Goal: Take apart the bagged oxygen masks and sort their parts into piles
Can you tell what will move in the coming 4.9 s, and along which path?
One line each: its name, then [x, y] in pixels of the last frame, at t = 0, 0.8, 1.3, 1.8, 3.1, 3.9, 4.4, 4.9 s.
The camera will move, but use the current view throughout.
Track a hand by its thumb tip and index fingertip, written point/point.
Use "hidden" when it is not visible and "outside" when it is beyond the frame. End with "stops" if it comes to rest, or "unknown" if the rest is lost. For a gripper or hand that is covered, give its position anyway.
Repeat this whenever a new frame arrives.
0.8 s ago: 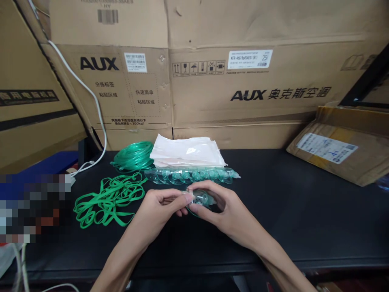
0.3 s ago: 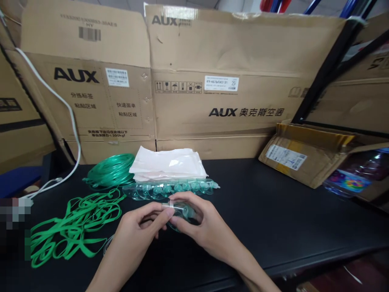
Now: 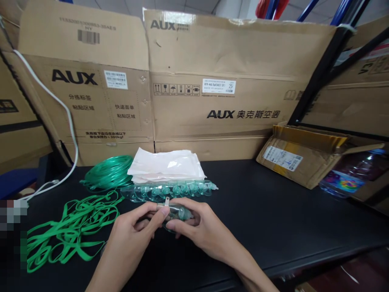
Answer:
clear green oxygen mask: [177, 214] [180, 213] [182, 216] [181, 215] [183, 234] [185, 254] [189, 251] [185, 234]
left hand: [169, 210]/[164, 221] [171, 209]/[172, 212] [171, 214]/[176, 210] [171, 214]/[174, 210] [175, 226]/[183, 220] [185, 244]/[181, 242] [182, 240]/[181, 251] [173, 224]/[176, 226]
right hand: [164, 226]/[163, 209] [176, 211]/[173, 200] [179, 210]/[180, 209] [174, 212]/[177, 209] [189, 220]/[181, 219] [188, 237]/[190, 242] [176, 227]/[176, 225] [177, 242]/[175, 218]

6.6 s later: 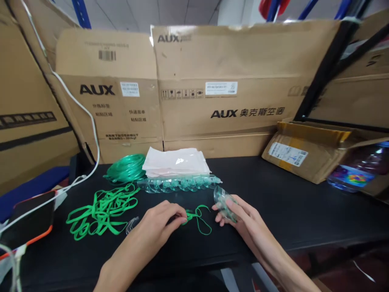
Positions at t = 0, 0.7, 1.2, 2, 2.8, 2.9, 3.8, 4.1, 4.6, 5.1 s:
clear green oxygen mask: [224, 204] [220, 181] [228, 183] [214, 195] [213, 196] [213, 196] [208, 197] [205, 198] [207, 200] [205, 201]
green elastic strap: [198, 218] [191, 210] [214, 214] [190, 221] [189, 224] [189, 225] [190, 224] [191, 225] [197, 221] [200, 210]
left hand: [184, 216]/[186, 220] [181, 210]/[179, 209] [209, 205]/[213, 213] [204, 196]/[206, 200] [203, 197]/[205, 202] [203, 197]/[205, 202] [206, 195]/[206, 206] [205, 196]/[206, 207] [204, 198]/[206, 208] [202, 199]/[202, 210]
right hand: [225, 198]/[217, 204] [217, 174]/[214, 183] [220, 179]/[220, 185] [213, 191]/[213, 188] [210, 193]/[213, 189] [210, 193]/[213, 189] [211, 198]/[211, 188] [208, 202]/[206, 202] [216, 194]/[216, 198] [224, 190]/[226, 192]

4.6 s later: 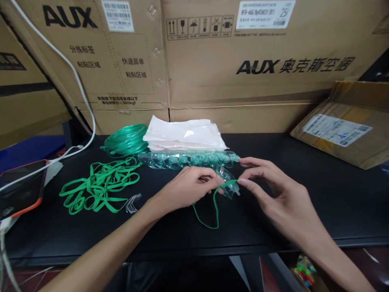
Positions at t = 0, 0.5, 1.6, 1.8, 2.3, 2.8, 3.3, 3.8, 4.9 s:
clear green oxygen mask: [227, 183] [224, 183] [222, 181] [223, 174] [208, 177] [204, 182] [204, 182] [201, 186] [203, 193]
green elastic strap: [213, 208] [217, 194] [198, 200] [191, 198] [183, 200] [182, 208] [182, 210] [180, 211] [187, 216]
left hand: [223, 180]/[224, 192] [220, 181]/[218, 193] [185, 189]/[190, 184] [187, 187]/[187, 192] [180, 176]/[182, 181] [181, 180]/[184, 184] [181, 182]/[184, 187] [183, 183]/[186, 184] [194, 195]/[197, 188]
right hand: [242, 177]/[242, 182] [255, 173]/[256, 175] [215, 193]/[215, 173] [213, 186]/[214, 167] [205, 190]/[211, 166] [200, 200]/[208, 174] [199, 207]/[207, 177] [196, 205]/[203, 178] [198, 187]/[198, 190]

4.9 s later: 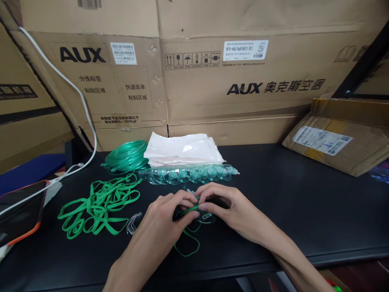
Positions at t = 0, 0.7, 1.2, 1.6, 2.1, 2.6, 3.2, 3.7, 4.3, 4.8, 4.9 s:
clear green oxygen mask: [203, 209] [199, 219] [199, 213] [200, 211] [201, 214] [200, 222] [195, 201] [200, 190] [217, 188] [212, 189] [212, 189]
green elastic strap: [188, 235] [180, 250] [191, 243] [203, 241] [199, 229] [196, 224] [181, 212] [183, 213] [201, 213] [196, 213] [196, 214]
left hand: [195, 212]/[197, 204] [192, 204]/[197, 213] [193, 203]/[202, 203] [196, 208]/[199, 216] [196, 208]/[198, 218] [204, 215]/[193, 221] [188, 196]/[189, 199] [198, 201]/[189, 189] [168, 185]/[169, 191] [141, 149]/[137, 146] [139, 147]/[135, 147]
right hand: [199, 203]/[199, 206] [209, 189]/[209, 195] [197, 210]/[199, 212] [203, 201]/[206, 211] [215, 181]/[215, 186] [210, 186]/[211, 192] [193, 196]/[194, 197] [192, 198]/[194, 183] [210, 195]/[206, 179] [205, 196]/[201, 183] [204, 196]/[201, 183]

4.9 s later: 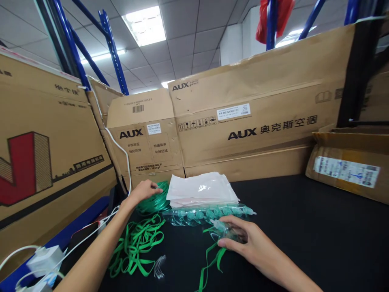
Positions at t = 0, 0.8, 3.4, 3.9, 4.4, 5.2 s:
clear green oxygen mask: [224, 231] [223, 229] hidden hidden outside [236, 244]
green elastic strap: [211, 260] [210, 263] hidden hidden outside [244, 287]
coiled green oxygen tube: [152, 191] hidden [210, 263] [204, 262] [204, 264] [204, 258]

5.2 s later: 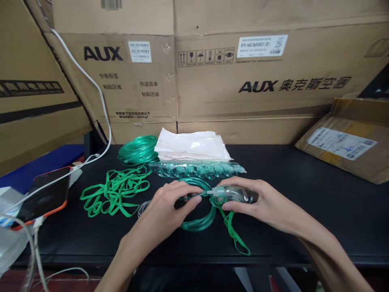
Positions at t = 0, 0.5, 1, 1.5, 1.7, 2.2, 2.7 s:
clear green oxygen mask: [230, 195] [228, 198] [228, 201] [228, 201] [223, 201] stops
green elastic strap: [232, 229] [230, 239] [226, 241] [227, 235] [227, 234] [228, 236] [225, 236]
right hand: [219, 203]/[215, 189] [218, 207]/[215, 197] [216, 212]/[215, 203] [216, 201]/[215, 208] [216, 203]/[212, 209] [214, 200]/[211, 203] [212, 200]/[210, 197]

